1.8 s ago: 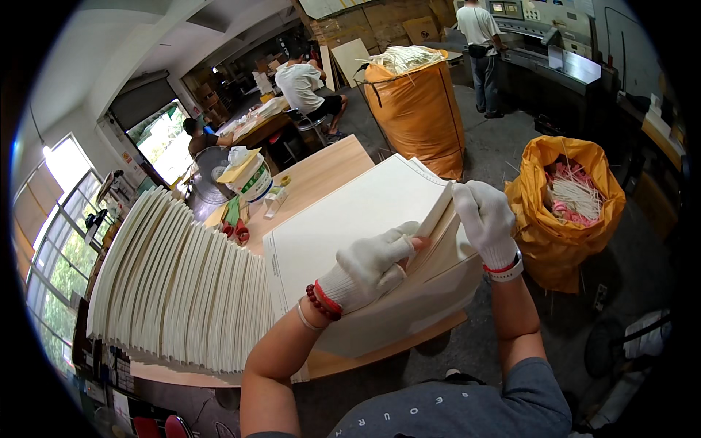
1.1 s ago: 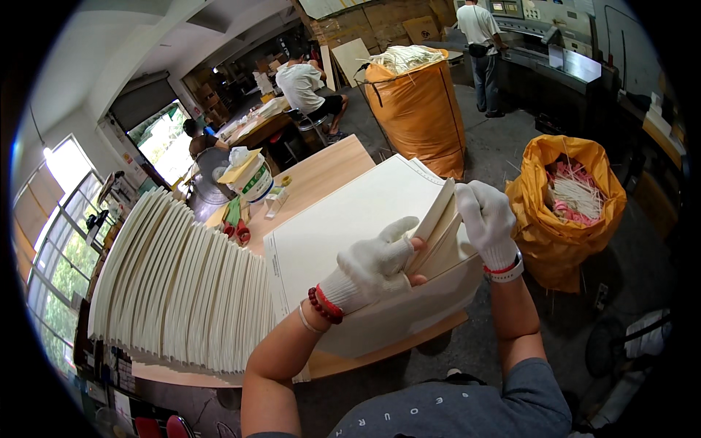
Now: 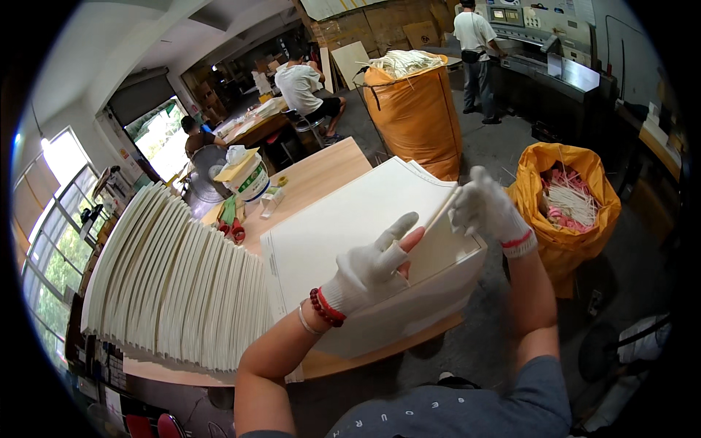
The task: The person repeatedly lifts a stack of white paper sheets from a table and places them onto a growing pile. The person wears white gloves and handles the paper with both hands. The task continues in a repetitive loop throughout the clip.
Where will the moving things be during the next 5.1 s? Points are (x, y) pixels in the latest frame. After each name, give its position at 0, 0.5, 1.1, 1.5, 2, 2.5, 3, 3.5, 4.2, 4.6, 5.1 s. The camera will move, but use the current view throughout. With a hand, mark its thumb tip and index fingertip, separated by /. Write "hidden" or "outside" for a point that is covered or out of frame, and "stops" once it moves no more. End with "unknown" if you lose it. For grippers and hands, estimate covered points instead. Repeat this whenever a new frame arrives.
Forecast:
bundle of white paper sheets: (350, 222) (354, 221) (200, 269) (71, 230) (90, 269) (90, 269) hidden hidden hidden hidden hidden
bundle of white paper sheets: hidden hidden hidden hidden hidden (344, 238) (360, 227) (356, 226) (352, 227) stops
left hand: (407, 270)/(420, 233) (264, 251)/(243, 234) (163, 359)/(165, 344) (60, 296)/(60, 284) (60, 316)/(49, 328) (402, 276)/(399, 268) (407, 274)/(397, 271) (405, 287)/(415, 248) (410, 282)/(419, 243) (410, 282)/(419, 254) (399, 264)/(417, 245)
right hand: (476, 169)/(463, 204) (460, 207)/(446, 191) (456, 188)/(451, 197) (461, 188)/(455, 197) (461, 191)/(453, 199) (480, 235)/(479, 236) (454, 207)/(448, 190) (453, 203)/(450, 193) (455, 202)/(454, 190) (455, 200)/(455, 196) (458, 202)/(463, 213)

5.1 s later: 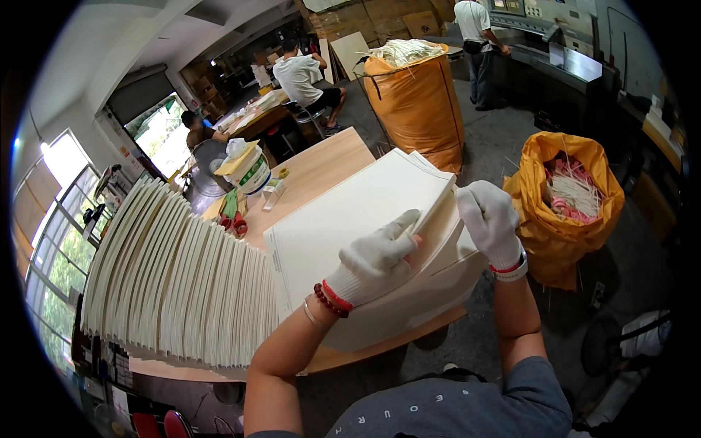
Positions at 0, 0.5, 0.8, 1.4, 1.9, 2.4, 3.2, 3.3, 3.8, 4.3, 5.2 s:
bundle of white paper sheets: (352, 218) (352, 216) (353, 217) (352, 217) (354, 218) (354, 218) (344, 236) (338, 247) (88, 215) (114, 229) hidden
left hand: (402, 255)/(421, 236) (409, 264)/(418, 235) (407, 266)/(422, 240) (416, 273)/(425, 240) (405, 271)/(423, 246) (410, 264)/(427, 235) (273, 298)/(276, 276) (263, 307)/(268, 287) (63, 319)/(62, 303) (73, 291)/(75, 290) (411, 270)/(406, 267)
right hand: (463, 192)/(467, 203) (463, 192)/(459, 190) (460, 192)/(457, 187) (461, 192)/(456, 193) (462, 189)/(462, 199) (482, 179)/(478, 180) (463, 199)/(443, 190) (460, 194)/(446, 192) (463, 184)/(455, 192) (465, 185)/(457, 193) (445, 208)/(448, 193)

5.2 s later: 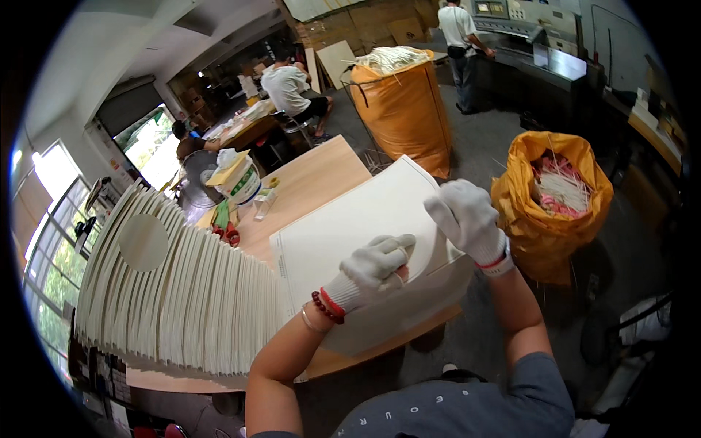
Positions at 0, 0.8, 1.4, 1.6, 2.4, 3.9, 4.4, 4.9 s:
left hand: (406, 267)/(401, 265) (408, 272)/(408, 242) (405, 270)/(412, 236) (406, 268)/(414, 237) (399, 258)/(411, 243) stops
right hand: (436, 206)/(437, 190) (447, 196)/(446, 183) (445, 196)/(444, 183) (446, 199)/(443, 184) (449, 201)/(445, 196) (448, 194)/(446, 199) (448, 192)/(454, 208) (458, 198)/(457, 192)

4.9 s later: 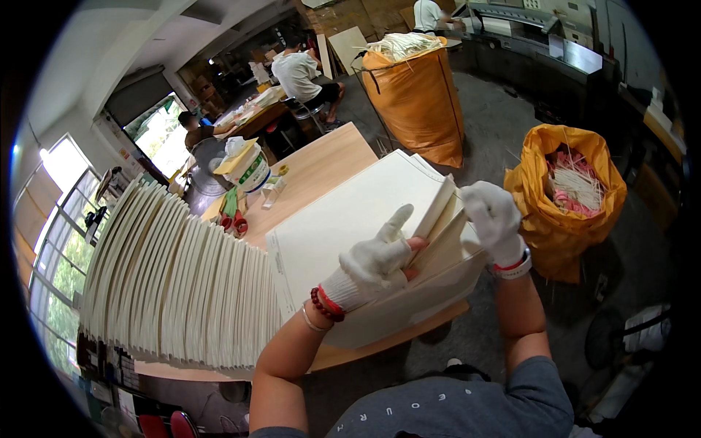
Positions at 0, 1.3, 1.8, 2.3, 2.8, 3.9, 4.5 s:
bundle of white paper sheets: (353, 218) (137, 263) (98, 240) (63, 289) hidden hidden hidden
left hand: (411, 275)/(422, 244) (119, 353)/(121, 338) (67, 291)/(70, 289) (155, 330)/(122, 309) (411, 274)/(410, 267) (414, 273)/(423, 239) (408, 273)/(424, 243)
right hand: (471, 197)/(470, 190) (460, 181)/(452, 192) (460, 178)/(456, 192) (489, 188)/(479, 189) (469, 227)/(470, 216) (455, 203)/(452, 186) (455, 202)/(456, 188)

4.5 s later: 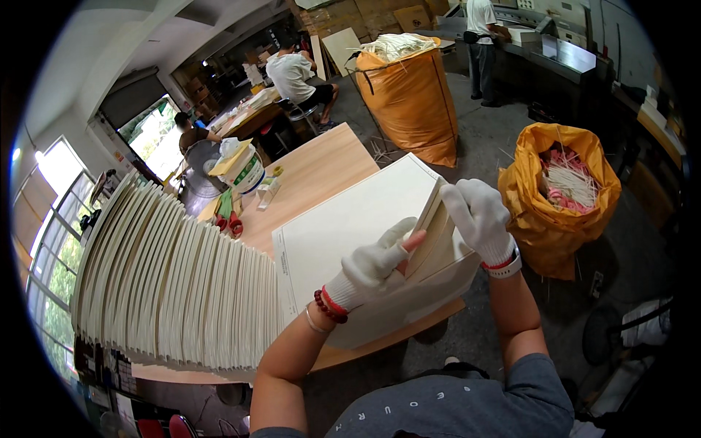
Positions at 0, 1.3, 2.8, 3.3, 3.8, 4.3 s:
bundle of white paper sheets: (357, 219) (354, 218) (353, 218) (358, 215) (357, 216) (275, 271)
left hand: (405, 270)/(420, 239) (403, 269)/(418, 242) (412, 273)/(421, 245) (411, 273)/(419, 234) (285, 259)/(265, 239) (229, 347)/(230, 334)
right hand: (451, 198)/(450, 185) (452, 199)/(451, 189) (455, 195)/(453, 198) (460, 184)/(450, 201) (460, 202)/(446, 190) (456, 183)/(449, 196)

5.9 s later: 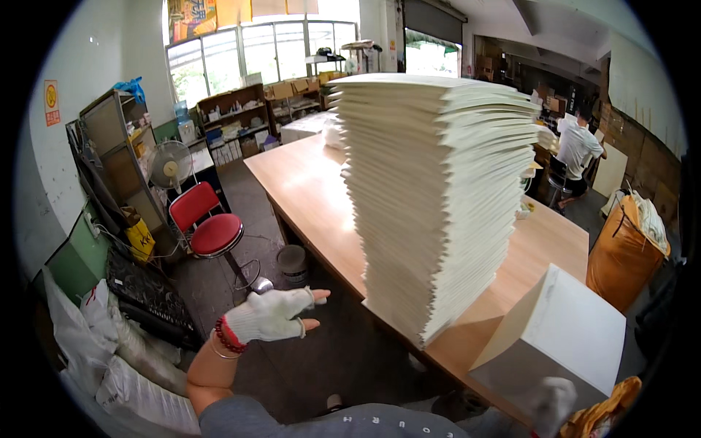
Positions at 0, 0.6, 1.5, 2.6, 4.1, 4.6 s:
tall staggered pile of white paper: (433, 203) (433, 203) (433, 203) (487, 218) (373, 175) (363, 161)
left hand: (314, 323)/(322, 292) (369, 313)/(372, 313) (409, 235)/(413, 240) (471, 274)/(471, 285) (410, 224)/(409, 232) (395, 205)/(394, 215)
right hand: (535, 392)/(541, 380) (495, 329)/(488, 331) (464, 365)/(463, 368) (424, 355)/(424, 364) (366, 278)/(373, 294) (365, 259)/(373, 275)

